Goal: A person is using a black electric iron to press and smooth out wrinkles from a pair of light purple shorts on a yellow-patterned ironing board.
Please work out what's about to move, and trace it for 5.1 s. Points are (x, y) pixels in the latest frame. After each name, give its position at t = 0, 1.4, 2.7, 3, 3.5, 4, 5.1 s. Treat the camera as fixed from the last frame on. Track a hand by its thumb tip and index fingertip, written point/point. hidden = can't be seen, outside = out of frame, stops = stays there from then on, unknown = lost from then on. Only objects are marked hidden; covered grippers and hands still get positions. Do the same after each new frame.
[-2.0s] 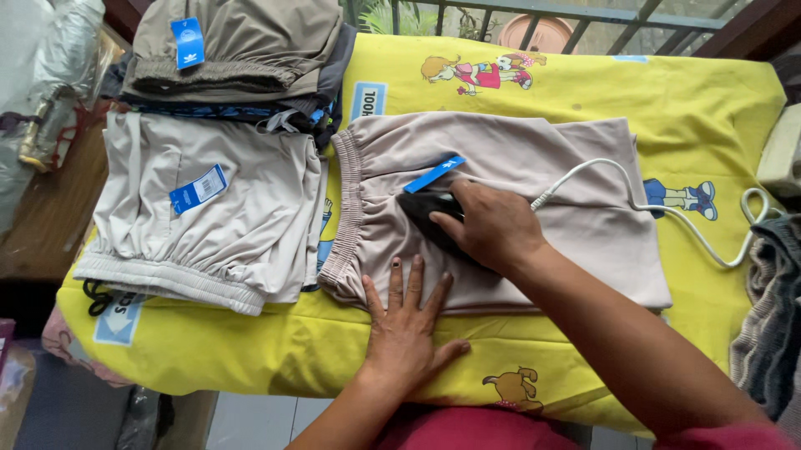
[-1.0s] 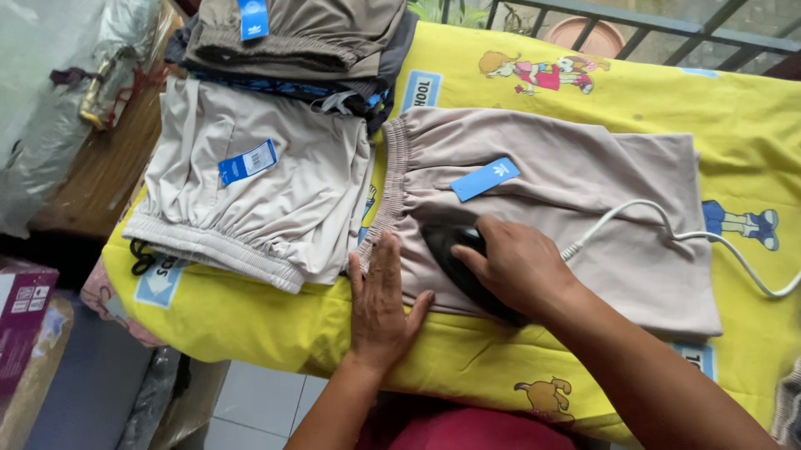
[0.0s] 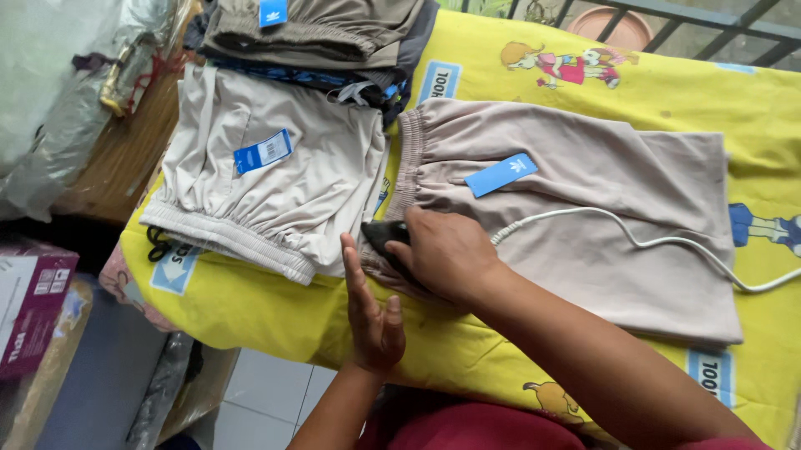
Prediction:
black electric iron: (411, 254) (698, 266) (680, 214) (702, 208) (689, 175) (565, 150) (480, 136)
light purple shorts: (557, 215) (557, 215) (534, 229) (543, 224) stops
left hand: (395, 296)/(348, 249) (596, 296)/(602, 232) (603, 306)/(605, 238) (606, 308)/(612, 246) (607, 313)/(624, 270) (608, 323)/(621, 268) (573, 279)/(578, 238)
right hand: (391, 247)/(416, 236) (708, 238)/(736, 238) (715, 145)/(724, 144) (680, 190)/(696, 166) (671, 158)/(708, 151) (547, 140)/(579, 126) (461, 132)/(487, 115)

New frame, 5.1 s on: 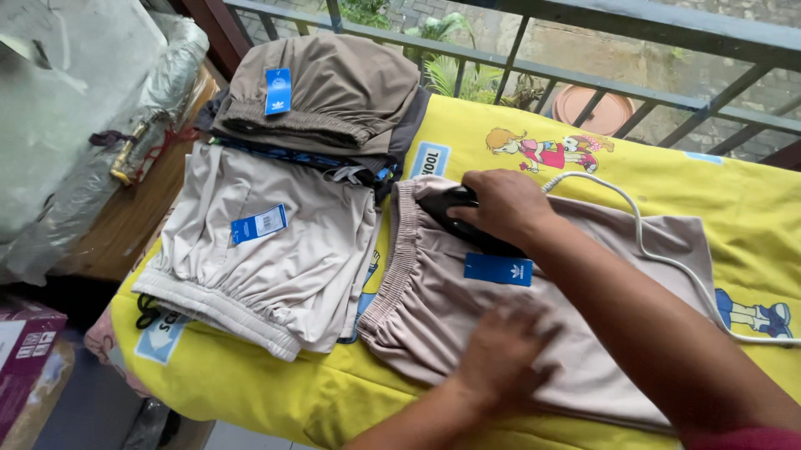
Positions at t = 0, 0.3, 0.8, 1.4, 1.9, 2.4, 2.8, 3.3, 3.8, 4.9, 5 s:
black electric iron: (469, 215) (460, 220) (520, 223) (690, 278) (739, 324) (664, 309) outside outside stops
light purple shorts: (532, 300) (546, 304) (545, 302) (545, 302) (545, 302) (545, 302) (545, 302) (543, 302) (537, 298) (697, 135) (661, 160)
left hand: (559, 367)/(562, 325) (453, 317)/(415, 260) (450, 321)/(415, 264) (447, 317)/(415, 262) (446, 316)/(414, 263) (442, 317)/(413, 263) (451, 321)/(425, 270) (487, 399)/(495, 371) (527, 387)/(525, 396) (498, 110)/(507, 88) (468, 179)/(489, 163)
right hand: (451, 212)/(476, 198) (447, 218)/(471, 202) (498, 212)/(522, 200) (676, 240)/(713, 254) (721, 282)/(764, 295) (640, 269)/(673, 260) outside outside (550, 225)/(545, 207) outside (794, 245)/(799, 223)

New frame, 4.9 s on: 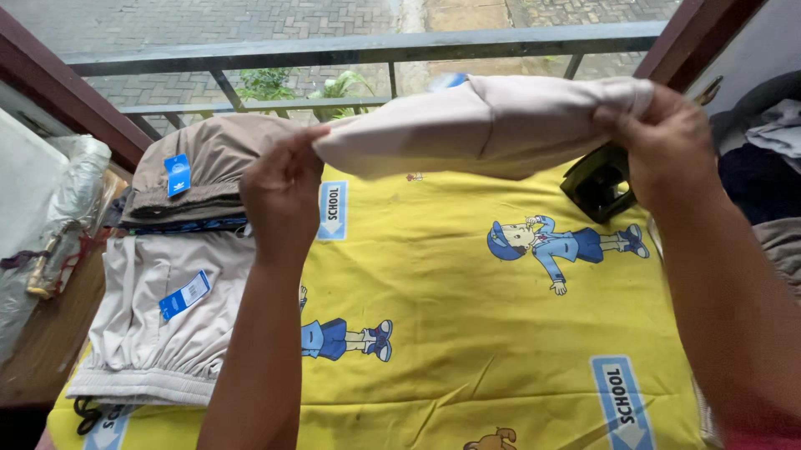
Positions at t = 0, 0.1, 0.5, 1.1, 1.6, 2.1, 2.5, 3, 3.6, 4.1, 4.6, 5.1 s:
black electric iron: (601, 181) (601, 181) (601, 181) (601, 181) (601, 181) (601, 181) (601, 181) (601, 181) (611, 179) (546, 271) (533, 277) (533, 268)
light purple shorts: (482, 125) (473, 149) (450, 240) (458, 278) stops
left hand: (322, 144)/(322, 128) (331, 200)/(340, 184) (367, 305)/(377, 298) (367, 308)/(361, 284) (447, 290)/(418, 239) (461, 294)/(457, 267) (461, 296)/(457, 268) (466, 292)/(464, 272) (469, 305)/(456, 249) (469, 303)/(461, 292) (468, 302)/(458, 285) (466, 306)/(454, 258)
right hand: (596, 115)/(603, 102) (577, 181)/(578, 166) (534, 273)/(547, 288) (543, 284)/(552, 258) (475, 255)/(484, 228) (475, 273)/(474, 266) (472, 271)/(474, 269) (534, 198)/(553, 157) (598, 202)/(635, 194) (539, 245)/(559, 239) (525, 249)/(553, 243) (528, 238)/(555, 237)

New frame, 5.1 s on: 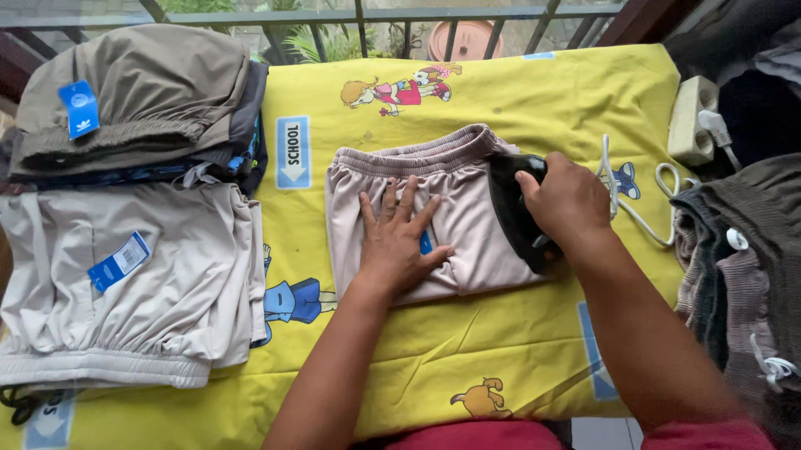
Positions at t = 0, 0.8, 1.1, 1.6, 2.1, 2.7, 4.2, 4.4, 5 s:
black electric iron: (526, 210) (487, 188) (497, 187) (489, 239) (470, 247) (501, 215) (370, 302) (388, 312) (519, 231)
left hand: (452, 254)/(439, 202) (455, 268)/(457, 234) (460, 270)/(456, 231) (413, 300)/(364, 247) (414, 302)/(360, 248) (454, 300)/(464, 267) (290, 316)/(258, 266) (324, 302)/(308, 238) (422, 288)/(390, 242)
right hand: (521, 176)/(549, 174) (470, 163)/(498, 156) (482, 152)/(514, 150) (478, 207)/(504, 202) (459, 216)/(487, 210) (492, 195)/(516, 177) (346, 290)/(371, 273) (356, 304)/(374, 286) (505, 203)/(532, 194)

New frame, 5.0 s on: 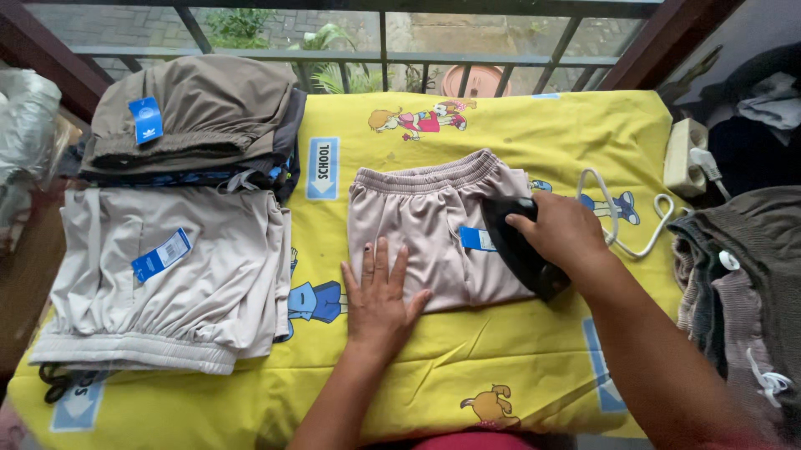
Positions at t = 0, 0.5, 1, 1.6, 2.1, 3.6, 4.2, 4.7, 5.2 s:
black electric iron: (523, 244) (505, 191) (547, 271) (515, 287) (596, 149) (591, 154) stops
light purple shorts: (448, 235) (448, 235) (448, 235) (446, 233) (453, 237) (421, 246) (439, 242) (431, 228) (415, 233)
left hand: (432, 293)/(404, 249) (426, 293)/(404, 248) (402, 285)/(360, 241) (368, 281)/(335, 248) (368, 248)/(351, 226) (351, 283)/(337, 252) (418, 176)/(407, 134) (377, 177)/(360, 174) (354, 217)/(334, 220)
right hand: (510, 217)/(536, 211) (495, 176)/(518, 165) (542, 235)/(568, 237) (515, 285)/(534, 270) (621, 155)/(625, 156) (484, 204)/(491, 195) (500, 247)/(530, 244) (487, 215)/(490, 207) (486, 267)/(508, 287)

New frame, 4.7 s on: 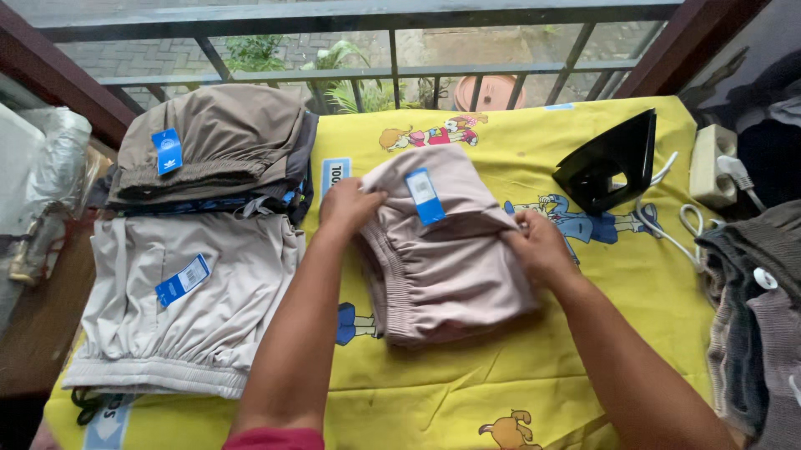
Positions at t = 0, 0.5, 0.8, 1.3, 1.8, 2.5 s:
light purple shorts: (444, 247) (427, 256) (403, 269) (371, 300) (145, 260) (170, 302)
left hand: (389, 199)/(372, 195) (366, 242)/(347, 244) (336, 260)/(317, 253) (276, 288)/(253, 273) (18, 237)/outside (180, 258)/(150, 222)
right hand: (501, 235)/(504, 226) (500, 291)/(525, 310) (433, 312)/(466, 296) (438, 298)/(438, 272) (241, 259)/(261, 227) (173, 331)/(183, 252)

